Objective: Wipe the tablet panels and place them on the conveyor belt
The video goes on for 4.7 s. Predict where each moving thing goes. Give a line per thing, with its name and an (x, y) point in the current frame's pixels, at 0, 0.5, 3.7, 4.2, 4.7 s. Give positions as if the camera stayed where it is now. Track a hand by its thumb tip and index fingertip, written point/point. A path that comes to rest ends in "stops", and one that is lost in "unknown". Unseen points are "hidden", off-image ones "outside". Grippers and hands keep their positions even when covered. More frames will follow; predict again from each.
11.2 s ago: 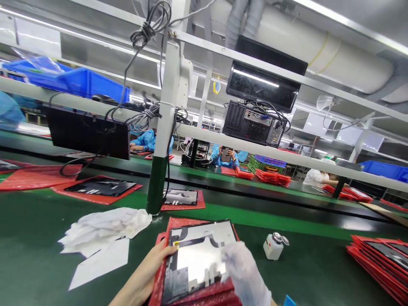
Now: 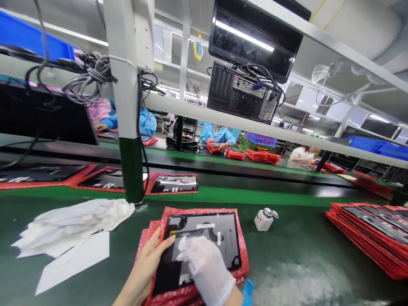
black tablet panel: (198, 251) (207, 242) (187, 189) stops
red bubble-wrap sleeve: (161, 238) (175, 223) (162, 190) stops
small white wiping cloth: (184, 248) (208, 249) hidden (222, 238) (226, 241)
left hand: (177, 232)/(176, 218) (179, 233)/(175, 227) (170, 241)/(170, 229) (166, 238)/(166, 227) (169, 236)/(169, 225)
right hand: (187, 246)/(181, 244) (205, 250)/(200, 251) unknown

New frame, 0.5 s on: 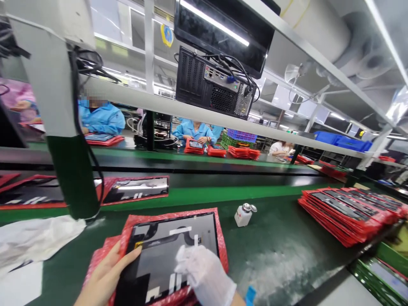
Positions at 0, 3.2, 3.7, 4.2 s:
black tablet panel: (169, 258) (141, 198) stops
red bubble-wrap sleeve: (125, 242) (102, 204) stops
small white wiping cloth: (183, 258) hidden (199, 243) (203, 245)
left hand: (143, 248)/(139, 242) (129, 261)/(131, 245) (124, 259)/(127, 244) (126, 256)/(130, 241)

